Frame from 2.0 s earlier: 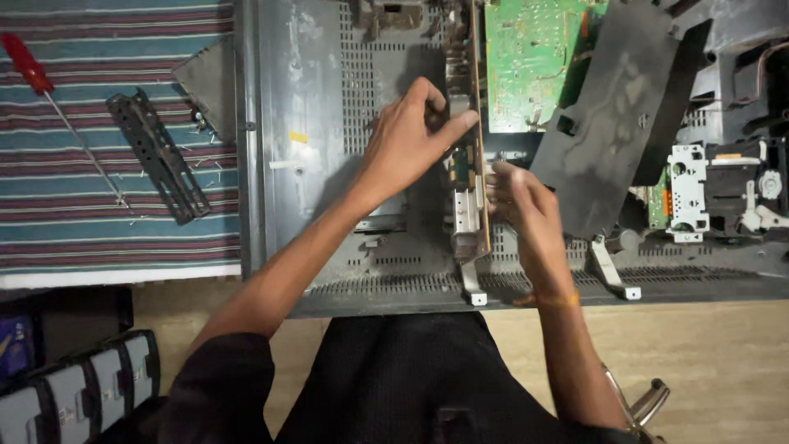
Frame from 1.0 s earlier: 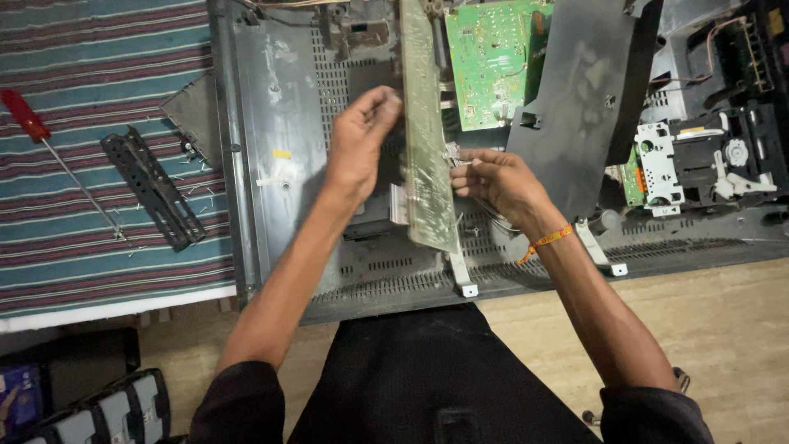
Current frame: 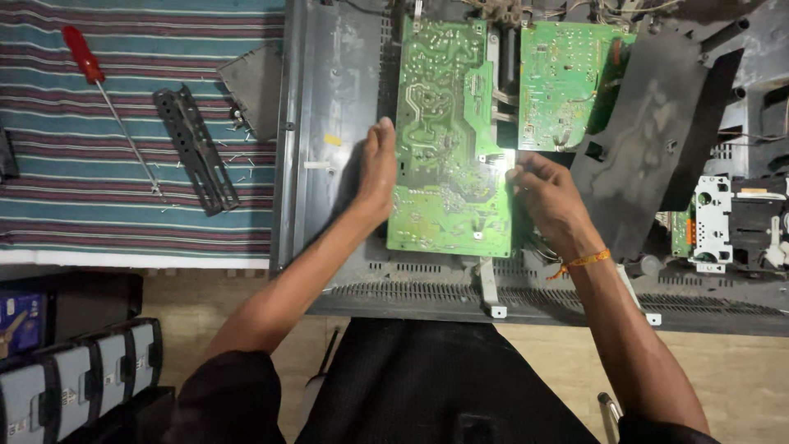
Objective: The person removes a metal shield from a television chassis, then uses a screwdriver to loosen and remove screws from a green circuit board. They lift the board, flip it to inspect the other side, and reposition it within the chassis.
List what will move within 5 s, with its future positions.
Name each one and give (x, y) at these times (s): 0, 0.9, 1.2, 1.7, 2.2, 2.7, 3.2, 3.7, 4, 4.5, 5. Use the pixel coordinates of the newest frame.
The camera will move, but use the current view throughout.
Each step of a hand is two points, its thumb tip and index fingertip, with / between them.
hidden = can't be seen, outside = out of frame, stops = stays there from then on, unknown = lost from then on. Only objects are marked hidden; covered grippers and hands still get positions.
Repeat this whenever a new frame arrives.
left hand: (387, 122)/(396, 123) (397, 179)/(397, 178) (398, 182)/(396, 183) (386, 181)/(393, 181) (405, 188)/(409, 190) (412, 176)/(415, 173) (410, 172)/(416, 169) (408, 168)/(414, 163) (411, 170)/(416, 168) (409, 170)/(415, 167) (408, 168)/(413, 161)
right hand: (513, 174)/(505, 164) (514, 177)/(506, 169) (512, 180)/(507, 173) (514, 183)/(512, 176) (517, 183)/(513, 178) (524, 181)/(516, 167) (524, 182)/(517, 170) (526, 175)/(521, 169) (525, 175)/(519, 166) (521, 170)/(513, 163) (516, 172)/(509, 165)

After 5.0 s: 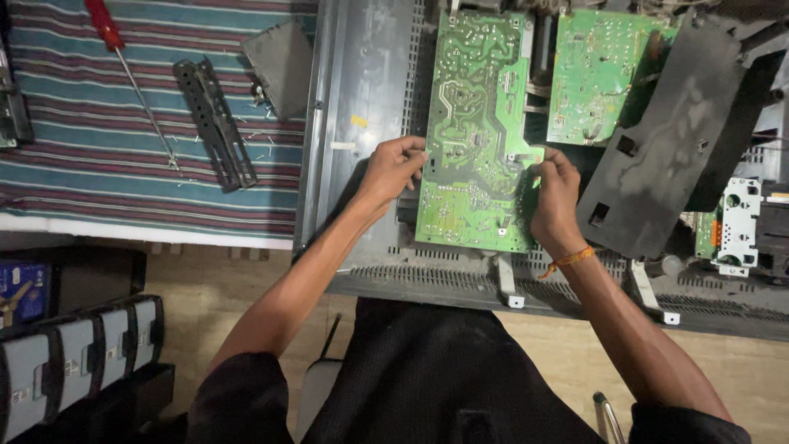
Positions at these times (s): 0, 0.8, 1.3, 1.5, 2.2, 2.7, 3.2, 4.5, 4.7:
left hand: (428, 157)/(432, 150) (429, 150)/(433, 147) (426, 153)/(429, 151) (426, 154)/(426, 150) (425, 177)/(415, 149) (422, 220)/(410, 173) (419, 223)/(409, 177) (425, 186)/(411, 179) (426, 188)/(410, 163)
right hand: (537, 166)/(530, 158) (538, 160)/(531, 145) (531, 166)/(523, 158) (529, 166)/(522, 157) (538, 176)/(532, 168) (518, 246)/(535, 203) (514, 251)/(534, 207) (510, 249)/(530, 223) (510, 248)/(527, 215)

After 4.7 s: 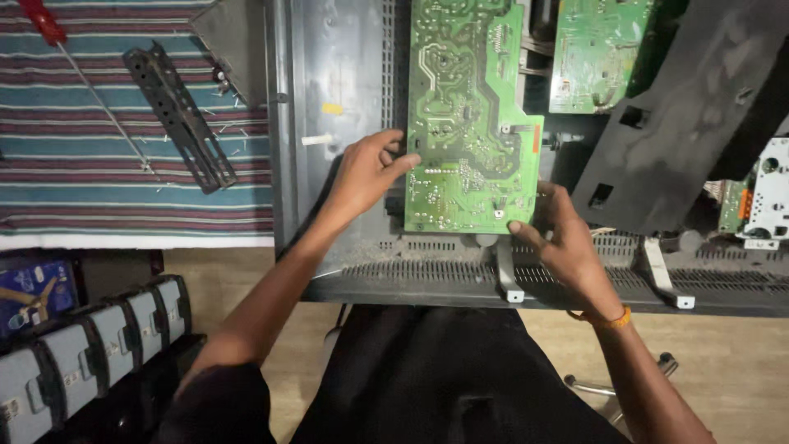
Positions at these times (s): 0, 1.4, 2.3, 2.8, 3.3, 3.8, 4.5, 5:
small silver screw: hidden hidden hidden hidden (156, 188) (154, 167) (147, 214) (166, 189)
left hand: (419, 165)/(401, 137) (413, 228)/(399, 194) (410, 228)/(407, 218) (420, 220)/(409, 205) (220, 165)/(220, 160) (158, 153)/(153, 151) (139, 197)/(140, 192) (149, 157)/(168, 168)
right hand: (512, 225)/(531, 186) (512, 231)/(525, 199) (527, 229)/(538, 196) (533, 222)/(547, 182) (604, 188)/(610, 173) (521, 182)/(514, 173) (168, 150)/(153, 140) (124, 115)/(113, 94)

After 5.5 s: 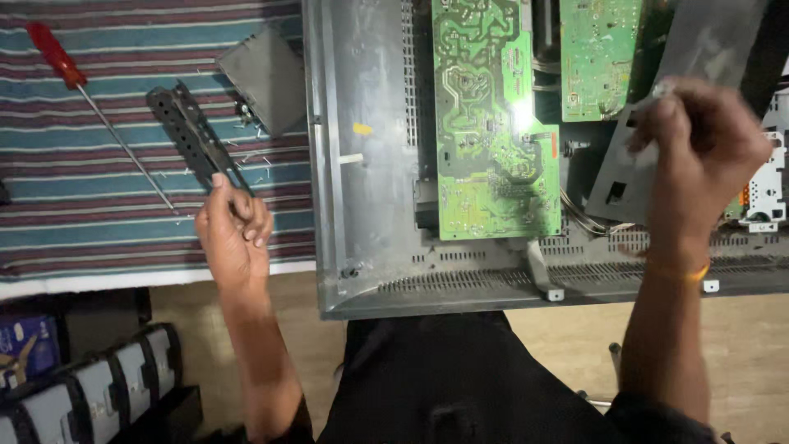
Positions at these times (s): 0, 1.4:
small silver screw: (222, 185) (470, 241)
left hand: (212, 179)/(236, 216) (464, 242)/(463, 244)
right hand: (657, 103)/(653, 102) (486, 259)/(487, 239)

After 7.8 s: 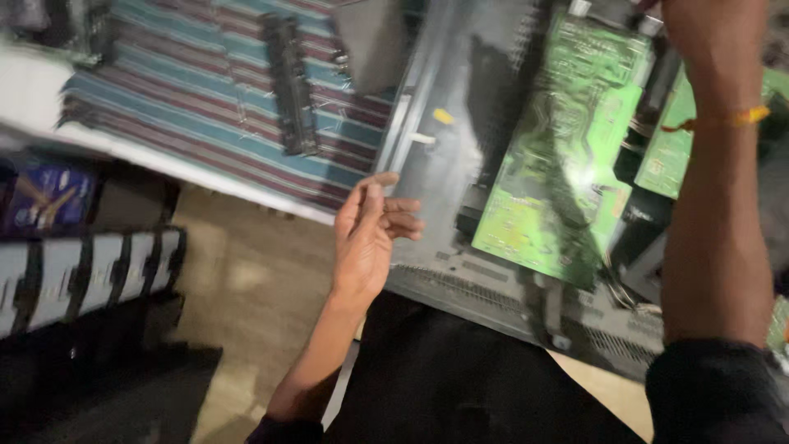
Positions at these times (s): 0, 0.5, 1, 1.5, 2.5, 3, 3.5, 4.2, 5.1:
long red-handled screwdriver: (224, 47) (224, 47) (224, 49) (324, 60) outside outside outside outside outside
small silver screw: hidden hidden hidden hidden (526, 109) (616, 51) (644, 45) stops
left hand: (371, 190)/(396, 181) (277, 226)/(301, 206) (278, 258)/(292, 259) (283, 195)/(291, 181) (516, 102)/(526, 114) (599, 24)/(594, 70) (538, 85)/(524, 103) (528, 74)/(517, 102) (532, 61)/(523, 89)
right hand: outside (283, 69)/(284, 58) (226, 60)/(230, 37) unknown

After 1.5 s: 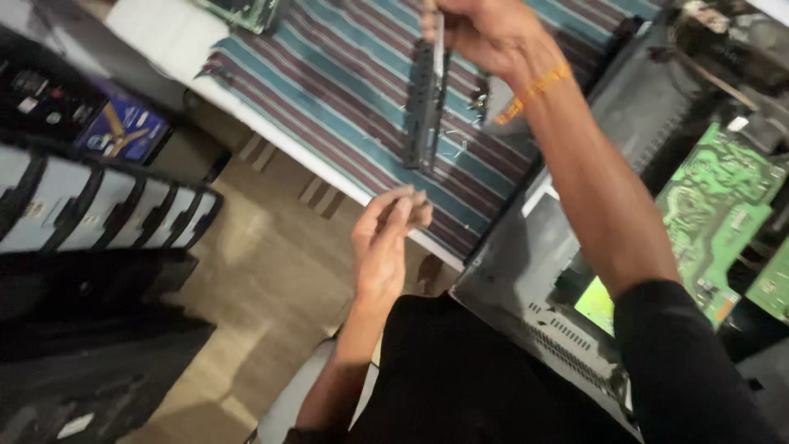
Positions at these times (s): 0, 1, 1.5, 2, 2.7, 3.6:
long red-handled screwdriver: (479, 93) outside outside outside outside outside
small silver screw: hidden (648, 195) (769, 173) (777, 172) (773, 170) (782, 170)
left hand: (401, 205)/(408, 193) (641, 186)/(644, 199) (732, 140)/(710, 178) (661, 176)/(636, 187) (658, 165)/(635, 185) (672, 156)/(648, 177)

